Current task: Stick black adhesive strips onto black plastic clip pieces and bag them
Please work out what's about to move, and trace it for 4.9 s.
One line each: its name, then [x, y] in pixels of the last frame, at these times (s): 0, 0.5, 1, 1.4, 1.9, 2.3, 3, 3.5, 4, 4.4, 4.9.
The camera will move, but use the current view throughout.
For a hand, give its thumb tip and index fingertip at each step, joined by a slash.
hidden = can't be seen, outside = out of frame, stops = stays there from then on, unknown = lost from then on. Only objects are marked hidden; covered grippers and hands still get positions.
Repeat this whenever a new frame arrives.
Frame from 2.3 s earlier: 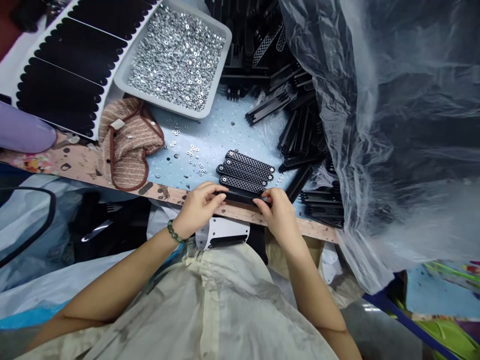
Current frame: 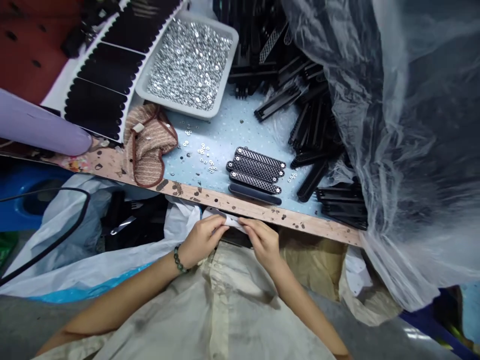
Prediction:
white sticker backing sheet: [231, 223] [232, 225] [233, 226] [233, 226] [233, 226] [233, 226] [233, 226] [229, 224] [230, 222] [240, 228] [237, 227]
black adhesive strip: [236, 229] [251, 204] [270, 169] [244, 175] [243, 178] [247, 180] [253, 180] stops
black adhesive strip: hidden hidden hidden hidden hidden hidden hidden [235, 224] [240, 225] [287, 212] [243, 163]

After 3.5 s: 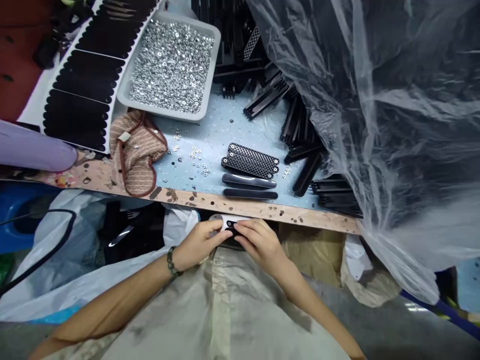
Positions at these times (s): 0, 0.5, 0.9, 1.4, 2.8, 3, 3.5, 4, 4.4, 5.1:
white sticker backing sheet: [229, 226] [229, 224] [240, 228] [236, 228] [236, 228] [236, 228] [236, 236] [235, 255] [236, 246] [233, 229]
black adhesive strip: [234, 225] [240, 226] [284, 209] [238, 164] [250, 170] [251, 166] stops
black adhesive strip: hidden hidden [246, 224] [246, 224] [246, 224] [246, 224] [246, 224] [242, 243] [244, 235] [257, 154]
left hand: [231, 231]/[225, 240] [233, 227]/[234, 231] [226, 233]/[218, 241] [221, 164]/[228, 156] [225, 166]/[231, 164] [229, 161]/[234, 159] [231, 235]/[229, 234] [237, 248]/[228, 254] [239, 242]/[225, 252] [217, 193]/[217, 196]
right hand: [241, 238]/[235, 229] [244, 228]/[235, 221] [285, 199]/[275, 194] [232, 165]/[227, 164] [258, 166]/[270, 163] [277, 178]/[283, 178] [238, 262]/[234, 242] [243, 245]/[238, 231] [247, 238]/[237, 222] [264, 161]/[257, 149]

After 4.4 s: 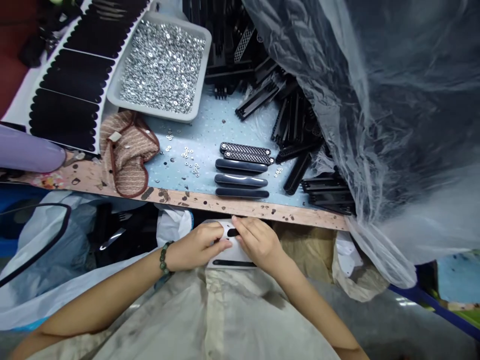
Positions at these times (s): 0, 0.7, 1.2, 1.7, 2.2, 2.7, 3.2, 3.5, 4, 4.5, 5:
white sticker backing sheet: [229, 245] [226, 228] [226, 228] [226, 228] [226, 228] [226, 228] [226, 228] [226, 228] [226, 228] [236, 226] [230, 229]
black adhesive strip: [235, 233] [248, 156] [236, 155] [236, 156] [242, 156] [242, 156] [248, 156] [249, 156] [244, 158] stops
black adhesive strip: hidden hidden hidden hidden hidden hidden hidden hidden hidden [250, 213] [234, 219]
left hand: [231, 240]/[217, 250] [208, 192]/[209, 196] [223, 154]/[231, 150] [227, 156]/[233, 152] [230, 154]/[234, 154] [231, 153]/[235, 154] [232, 154]/[233, 154] [232, 155]/[233, 150] [235, 175]/[241, 160] [222, 237]/[223, 221] [234, 232]/[237, 226]
right hand: [239, 236]/[228, 221] [255, 160]/[248, 149] [238, 159]/[234, 152] [237, 158]/[232, 152] [260, 154]/[258, 158] [259, 152]/[261, 155] [279, 165]/[275, 156] [275, 161]/[273, 158] [251, 215]/[249, 206] [257, 220]/[252, 211] [244, 233]/[235, 219]

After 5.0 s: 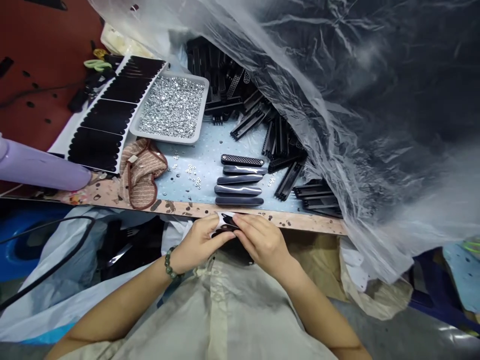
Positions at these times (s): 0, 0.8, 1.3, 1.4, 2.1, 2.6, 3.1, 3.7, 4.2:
black adhesive strip: [231, 221] [259, 164] [232, 159] [232, 159] [231, 158] [232, 158] [231, 158] [232, 158] [239, 161]
left hand: [232, 233]/[235, 228] [209, 197]/[213, 197] [222, 162]/[230, 156] [224, 161]/[230, 156] [227, 161]/[230, 156] [225, 163]/[230, 156] [224, 164]/[230, 157] [227, 158]/[230, 157] [227, 160]/[228, 160]
right hand: [240, 233]/[232, 220] [258, 167]/[255, 160] [234, 159]/[228, 157] [234, 159]/[227, 157] [233, 159]/[228, 156] [234, 158]/[228, 156] [235, 157]/[229, 155] [233, 160]/[229, 157] [251, 162]/[251, 161]

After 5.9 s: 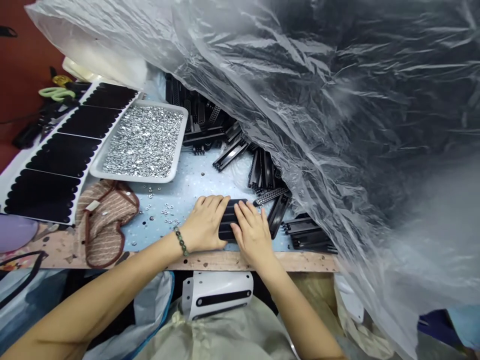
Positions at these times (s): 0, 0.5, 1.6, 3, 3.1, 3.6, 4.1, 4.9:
white sticker backing sheet: [218, 294] [218, 294] [202, 285] [213, 292] [213, 292] [213, 292] [213, 292] [219, 287]
black plastic clip piece: [231, 236] [235, 228] [222, 243] [220, 243] [219, 242] [220, 244] [219, 243] [223, 242]
black plastic clip piece: [231, 228] [235, 218] [233, 224] stops
black plastic clip piece: [234, 211] [234, 202] [220, 212] stops
black plastic clip piece: [235, 203] [230, 194] [227, 204] stops
black adhesive strip: hidden hidden [212, 292] [214, 240] [215, 240] [220, 242] stops
left hand: [226, 234]/[230, 198] [230, 235]/[228, 194] [204, 304]/[198, 318] [200, 243]/[203, 236] [201, 241]/[201, 237] [201, 246]/[207, 242] [201, 244]/[206, 239] [216, 312]/[210, 315]
right hand: [237, 222]/[237, 204] [254, 220]/[261, 194] [218, 300]/[208, 293] [208, 245]/[205, 240] [211, 246]/[212, 238] [234, 241]/[232, 244] [234, 241]/[234, 244] [242, 293]/[239, 292]

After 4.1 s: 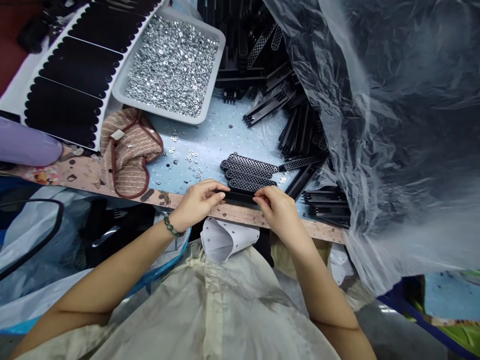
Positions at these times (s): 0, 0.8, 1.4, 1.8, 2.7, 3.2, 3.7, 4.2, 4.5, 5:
black adhesive strip: hidden hidden [238, 234] [267, 193] [242, 183] [248, 188] [253, 186] stops
left hand: [227, 194]/[230, 192] [231, 254]/[225, 255] [235, 237]/[223, 248] [227, 233]/[221, 227] [236, 183]/[239, 182] [236, 184]/[238, 184] [222, 237]/[221, 233] [228, 243]/[226, 242] [229, 260]/[226, 260] [228, 252]/[227, 250]
right hand: [257, 198]/[256, 201] [257, 243]/[254, 242] [245, 240]/[236, 233] [267, 197]/[261, 189] [244, 189]/[245, 179] [266, 189]/[268, 190] [267, 237]/[268, 240] [240, 260]/[233, 252] [241, 253]/[237, 241] [250, 244]/[251, 230]

